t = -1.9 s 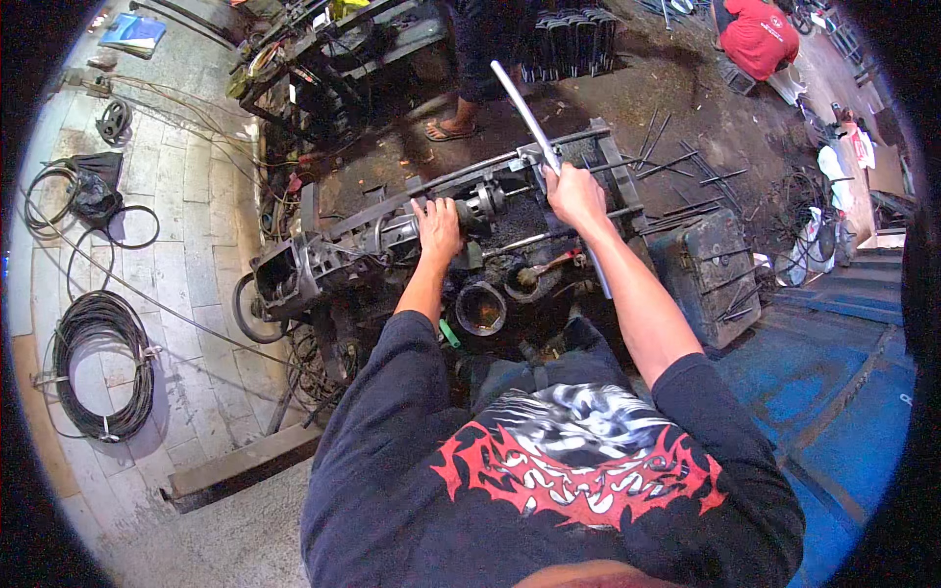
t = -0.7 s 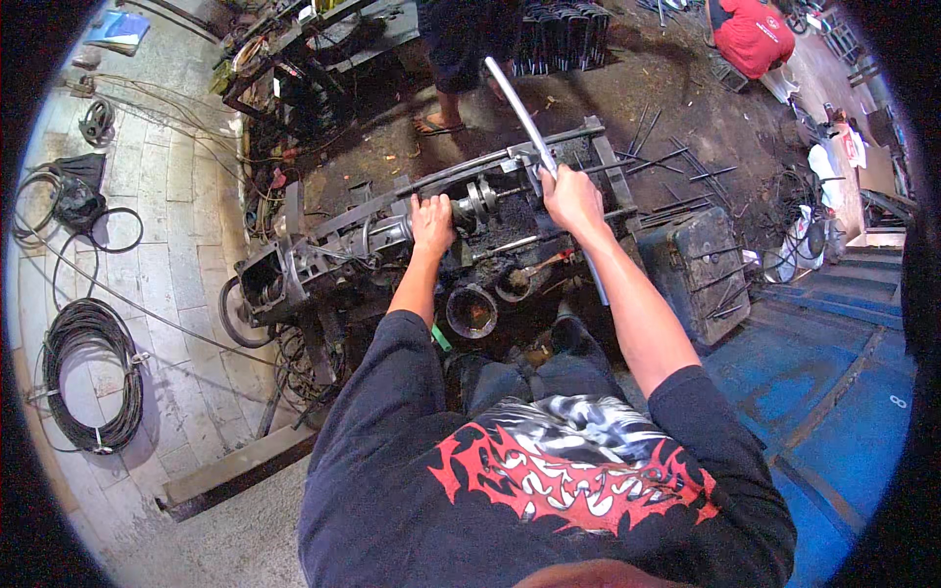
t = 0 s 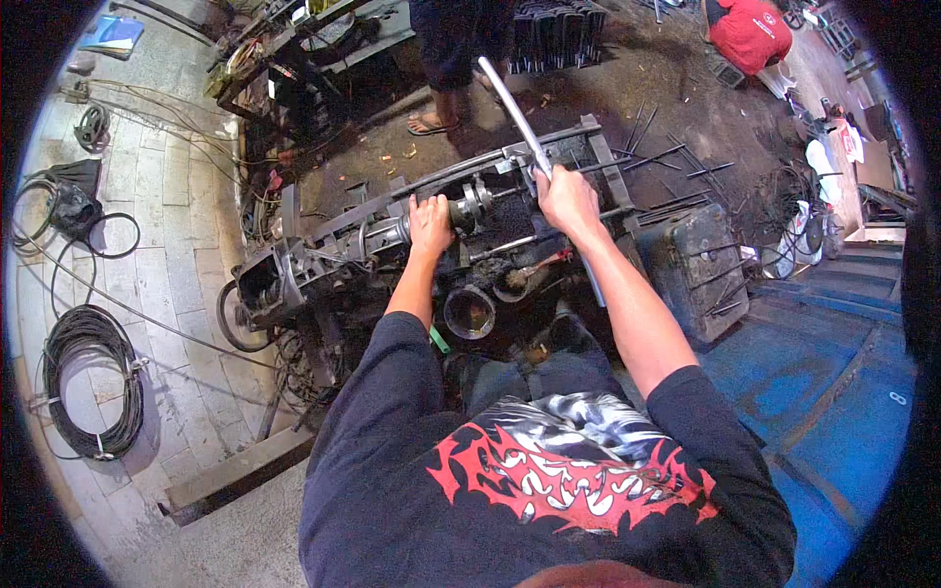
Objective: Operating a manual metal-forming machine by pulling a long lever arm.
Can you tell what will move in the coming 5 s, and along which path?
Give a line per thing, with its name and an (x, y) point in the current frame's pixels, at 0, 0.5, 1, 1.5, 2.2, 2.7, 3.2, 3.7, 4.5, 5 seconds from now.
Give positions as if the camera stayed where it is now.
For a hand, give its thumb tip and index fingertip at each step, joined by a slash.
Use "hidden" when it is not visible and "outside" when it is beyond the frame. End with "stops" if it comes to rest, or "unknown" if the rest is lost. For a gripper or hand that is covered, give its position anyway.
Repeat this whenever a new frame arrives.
long silver lever bar: (550, 172) (550, 173) (548, 174) (545, 172) (544, 173) (545, 172) (546, 172) (540, 171) (553, 200) (550, 190)
dark green rag: (457, 215) (459, 214) (460, 214) (462, 212) (462, 211) (461, 212) (461, 209) (421, 219) (547, 193) (557, 213)
left hand: (445, 222)/(441, 204) (447, 228)/(443, 203) (449, 225)/(446, 204) (449, 223)/(447, 204) (451, 227)/(447, 204) (450, 224)/(446, 203) (449, 228)/(445, 198) (410, 240)/(396, 210) (544, 240)/(529, 188) (415, 275)/(414, 270)
right hand: (539, 172)/(554, 185) (537, 173)/(554, 186) (535, 174)/(552, 186) (533, 174)/(551, 185) (533, 174)/(549, 187) (534, 173)/(551, 186) (532, 172)/(549, 186) (526, 169)/(545, 179) (539, 228)/(562, 170) (551, 233)/(566, 185)

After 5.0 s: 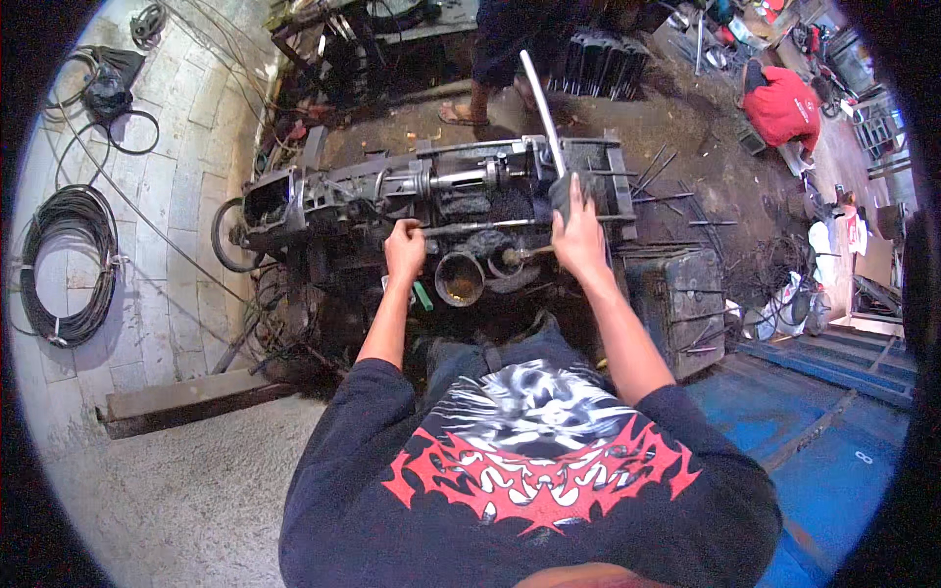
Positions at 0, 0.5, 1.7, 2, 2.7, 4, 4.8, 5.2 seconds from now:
long silver lever bar: (565, 173) (567, 162) (570, 167) (566, 166) (558, 161) (553, 152) stops
dark green rag: (566, 196) (555, 129) (529, 70) (532, 74) (541, 136) (565, 235) (557, 236) (558, 229)
left hand: (418, 229)/(418, 226) (421, 282)/(402, 281) (426, 295)/(408, 288) (427, 295)/(408, 284) (427, 294)/(412, 287) (431, 302)/(412, 293) (426, 305)/(408, 295) (426, 295)/(411, 293)
right hand: (557, 212)/(580, 173) (546, 145)/(562, 111) (527, 82)/(541, 58) (532, 90)/(531, 58) (547, 164)/(541, 124) (562, 256)/(571, 210) (557, 258)/(567, 217) (558, 249)/(570, 206)

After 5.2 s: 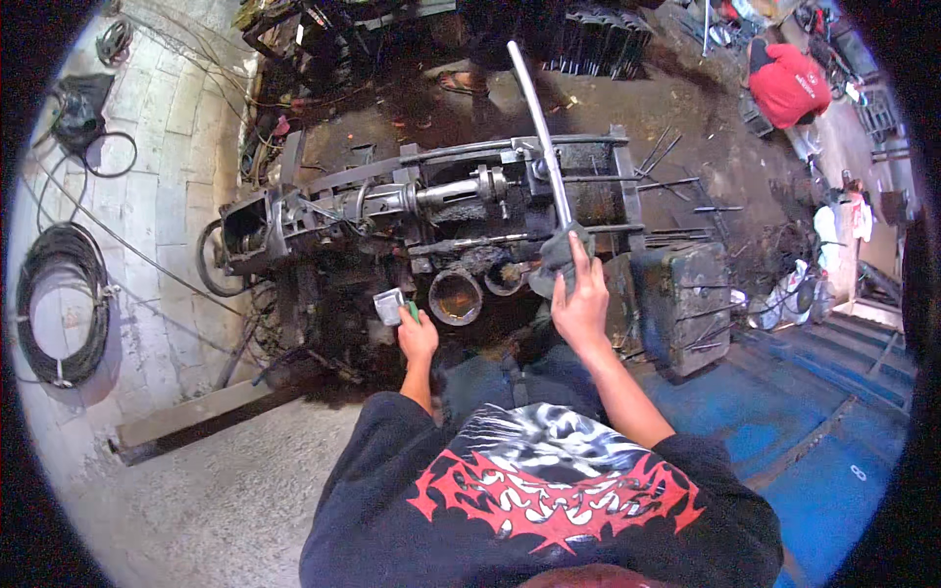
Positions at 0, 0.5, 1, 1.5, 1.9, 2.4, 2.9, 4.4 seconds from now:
dark green rag: (562, 256) (565, 251) (560, 250) (559, 251) (565, 238) (490, 243) (397, 273) (399, 269)
green switch handle: (413, 312) (420, 308) (423, 304) (431, 308) (429, 307) (430, 324) stops
left hand: (422, 310)/(406, 307) (431, 309)/(420, 314) (436, 300)/(446, 312) (443, 313)/(453, 327) (446, 313)/(451, 327) (409, 282)/(414, 271) (363, 263)/(369, 250) (373, 261)/(366, 261)
right hand: (561, 275)/(576, 231) (567, 268)/(580, 225) (562, 266)/(575, 223) (564, 268)/(578, 225) (564, 258)/(578, 216) (502, 255)/(496, 230) (400, 255)/(374, 214) (422, 261)/(420, 244)

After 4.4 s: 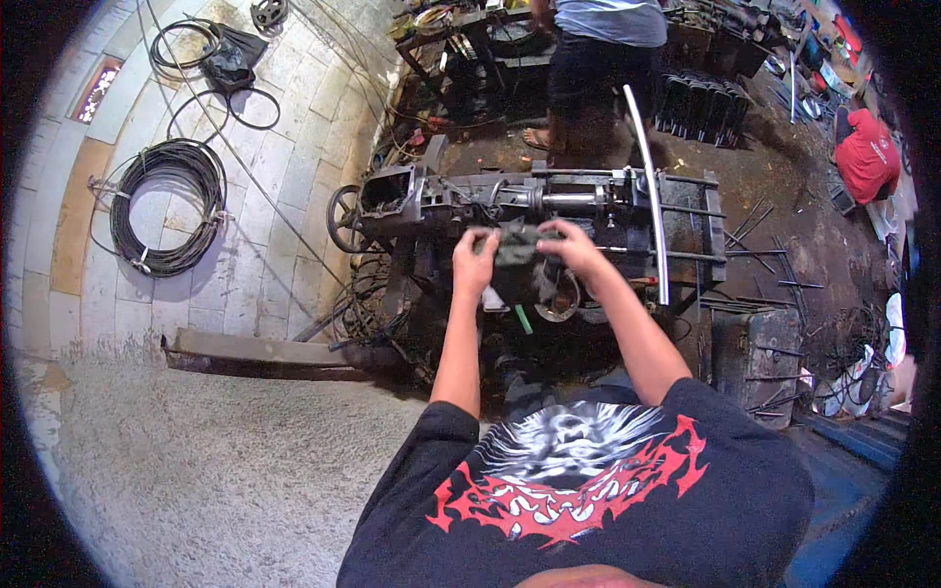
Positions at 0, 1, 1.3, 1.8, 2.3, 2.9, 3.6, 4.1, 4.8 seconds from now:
dark green rag: (516, 250) (532, 201) stops
thin metal rod: hidden (689, 291) (685, 288) (571, 250) (412, 208) (425, 186) (414, 190) (410, 185) (449, 223)
left hand: (497, 234)/(490, 235) (536, 294)/(536, 291) (494, 274)/(499, 270) (340, 241)/(341, 239) (352, 203)/(343, 200) (350, 210)/(345, 208) stops
right hand: (537, 245)/(537, 234) (687, 307)/(697, 306) (680, 313)/(674, 314) (566, 398)/(571, 389) (410, 230)/(411, 233) (437, 187)/(446, 187) (423, 180)/(432, 180) (419, 168)/(426, 165) (451, 233)/(468, 239)

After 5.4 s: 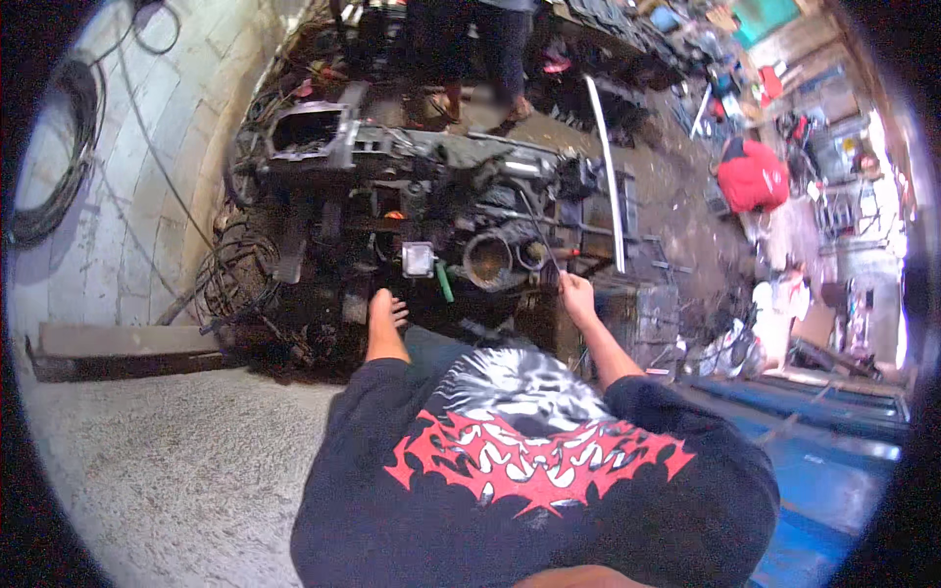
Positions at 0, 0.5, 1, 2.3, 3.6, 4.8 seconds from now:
thin metal rod: (544, 235) (600, 280) (588, 264) (606, 273) stops
wooden brush with red tip: hidden (565, 254) (565, 254) (565, 254) (565, 254) (543, 254)
left hand: (387, 289)/(395, 298) (428, 279)/(427, 287) (432, 275)/(433, 277) (429, 255)/(422, 257) (434, 267)/(419, 265) (436, 266)/(422, 265)
right hand: (563, 272)/(564, 287) (607, 309)/(606, 318) (584, 274)/(583, 280) (588, 238)/(606, 209) (608, 234)/(591, 226) (543, 272)/(549, 265)

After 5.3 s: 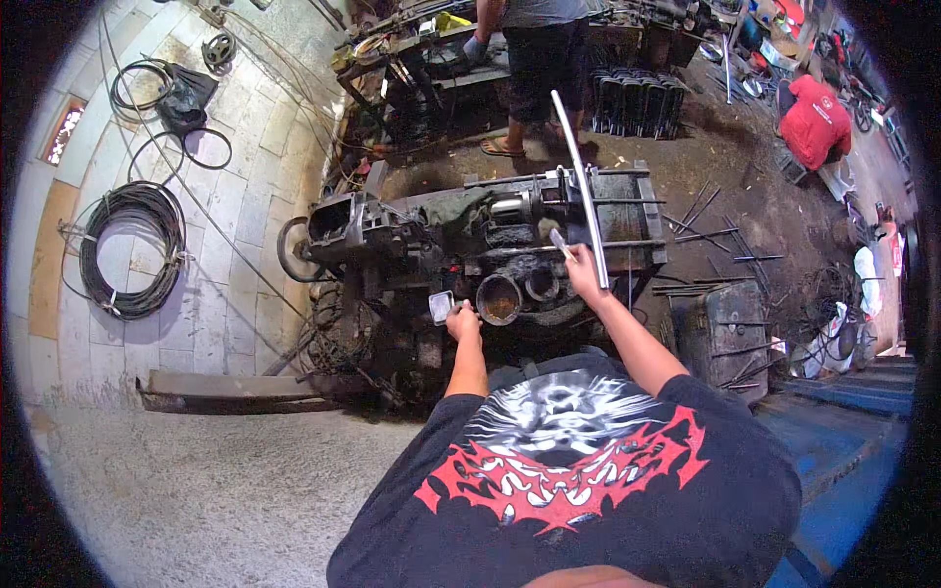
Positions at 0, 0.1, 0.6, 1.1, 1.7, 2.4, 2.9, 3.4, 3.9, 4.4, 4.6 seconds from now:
wooden brush with red tip: (560, 243) (554, 233) (565, 221) (569, 221) (565, 250) (509, 277) (509, 287) (519, 284) stops
right hand: (566, 258)/(567, 251) (562, 250)/(563, 242) (563, 235)/(568, 221) (560, 234)/(566, 220) (569, 262)/(567, 250) (520, 294)/(523, 289) (520, 306)/(513, 274) (590, 266)/(583, 271) (601, 254)/(612, 244) stops

